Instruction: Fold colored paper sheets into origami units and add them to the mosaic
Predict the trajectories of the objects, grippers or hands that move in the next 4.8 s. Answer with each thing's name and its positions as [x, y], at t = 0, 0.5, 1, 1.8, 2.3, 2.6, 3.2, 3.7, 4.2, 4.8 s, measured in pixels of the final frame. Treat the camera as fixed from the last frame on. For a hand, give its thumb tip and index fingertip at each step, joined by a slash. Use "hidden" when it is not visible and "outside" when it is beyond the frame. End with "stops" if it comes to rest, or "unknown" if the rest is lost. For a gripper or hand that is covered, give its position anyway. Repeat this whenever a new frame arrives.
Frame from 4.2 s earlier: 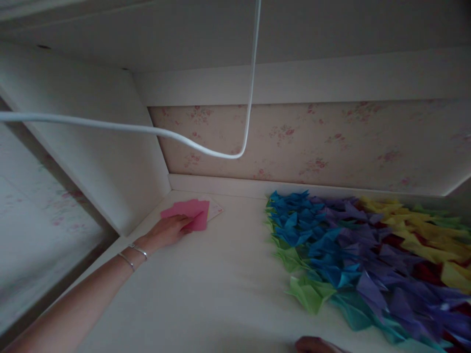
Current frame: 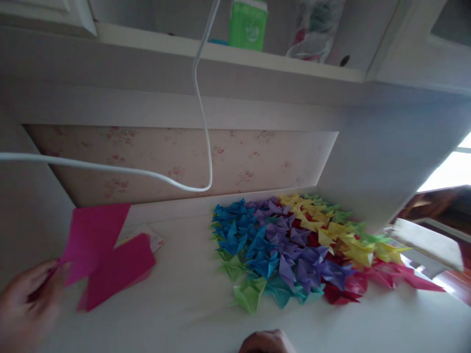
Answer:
magenta origami paper sheet: hidden [203, 335] [198, 342] [208, 347] outside outside outside outside outside outside

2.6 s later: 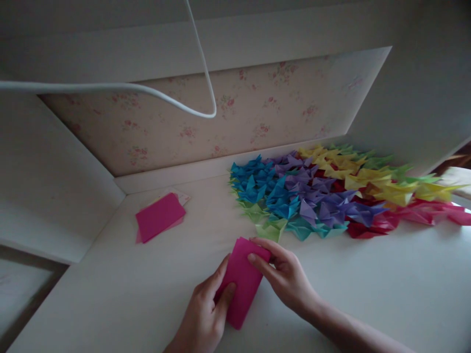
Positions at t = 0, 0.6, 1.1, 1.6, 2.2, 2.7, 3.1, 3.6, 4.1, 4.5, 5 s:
magenta origami paper sheet: [241, 280] [243, 288] [244, 291] [237, 288] [238, 289] [236, 288] [234, 284] [230, 282] [227, 277] [224, 276] [233, 283]
left hand: [231, 284]/[234, 256] [231, 289]/[235, 257] [229, 285]/[235, 255] [223, 277]/[226, 251] [220, 280]/[224, 252] [219, 279]/[221, 251] [217, 277]/[217, 251] [213, 277]/[211, 250] [210, 277]/[207, 250] [209, 275]/[205, 250] [217, 279]/[214, 251]
right hand: [249, 255]/[245, 245] [250, 256]/[240, 250] [249, 257]/[241, 246] [251, 247]/[249, 259] [249, 250]/[244, 271] [241, 264]/[244, 291] [236, 278]/[244, 304] [230, 296]/[239, 320] [228, 315]/[239, 336] [230, 329]/[239, 343] [241, 266]/[259, 295]

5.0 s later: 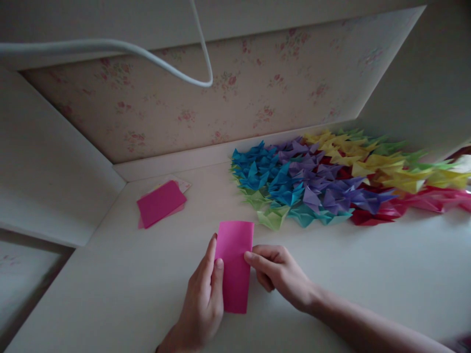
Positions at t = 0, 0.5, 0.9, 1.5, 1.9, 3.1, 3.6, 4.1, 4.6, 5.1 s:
magenta origami paper sheet: [235, 266] [235, 263] [236, 255] [237, 250] [240, 268] [233, 282] [232, 287] [229, 282] [228, 286] [231, 285]
left hand: [218, 262]/[216, 236] [220, 261]/[218, 238] [218, 262]/[224, 257] [233, 267]/[238, 270] [227, 261]/[228, 245] [222, 258]/[223, 261] [217, 260]/[217, 261] [211, 256]/[211, 257] [217, 264]/[217, 262] [215, 261]/[215, 259]
right hand: [243, 250]/[260, 277] [261, 227]/[253, 238] [249, 248]/[239, 256] [253, 249]/[255, 259] [248, 256]/[251, 258] [241, 271]/[244, 271] [238, 273]/[244, 277] [241, 271]/[244, 270] [239, 276]/[241, 277] [240, 267]/[247, 260]

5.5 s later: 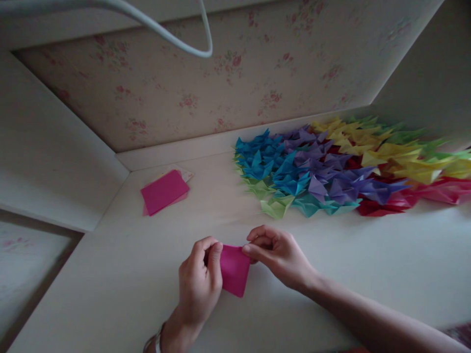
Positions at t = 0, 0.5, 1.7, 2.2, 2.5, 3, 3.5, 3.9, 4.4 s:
magenta origami paper sheet: [234, 269] [229, 265] [238, 273] [238, 243] [236, 240] [238, 237] [236, 242] [238, 239] [237, 236]
left hand: [217, 244]/[217, 244] [212, 238]/[213, 240] [232, 251]/[239, 251] [231, 245]/[233, 264] [227, 243]/[228, 261] [244, 257]/[238, 279] [238, 255]/[234, 287] [240, 253]/[235, 288] [244, 258]/[247, 279]
right hand: [242, 248]/[246, 246] [237, 253]/[238, 269] [240, 251]/[251, 273] [249, 233]/[247, 253] [236, 262]/[237, 274] [238, 247]/[247, 280] [264, 223]/[261, 241] [251, 229]/[257, 262] [256, 228]/[256, 253]

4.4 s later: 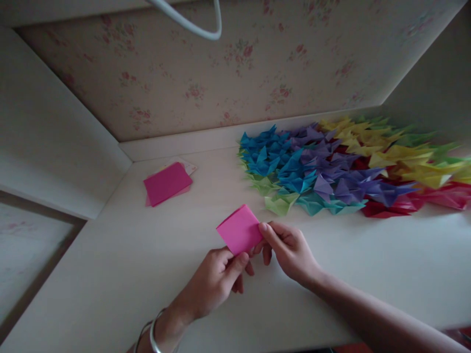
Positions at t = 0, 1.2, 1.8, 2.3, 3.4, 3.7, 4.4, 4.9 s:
magenta origami paper sheet: [241, 230] [248, 229] [244, 227] [248, 236] [230, 228] [229, 228] [229, 223] [229, 217]
left hand: [248, 251]/[249, 272] [244, 253]/[236, 222] [240, 251]/[238, 226] [240, 259]/[240, 228] [219, 233]/[230, 258] [225, 233]/[233, 251] [225, 230]/[224, 236] [230, 238]/[230, 234]
right hand: [261, 223]/[259, 248] [252, 238]/[248, 270] [255, 233]/[247, 265] [274, 220]/[250, 253] [257, 241]/[246, 238] [263, 243]/[253, 221] [256, 243]/[250, 247] [255, 232]/[253, 241]

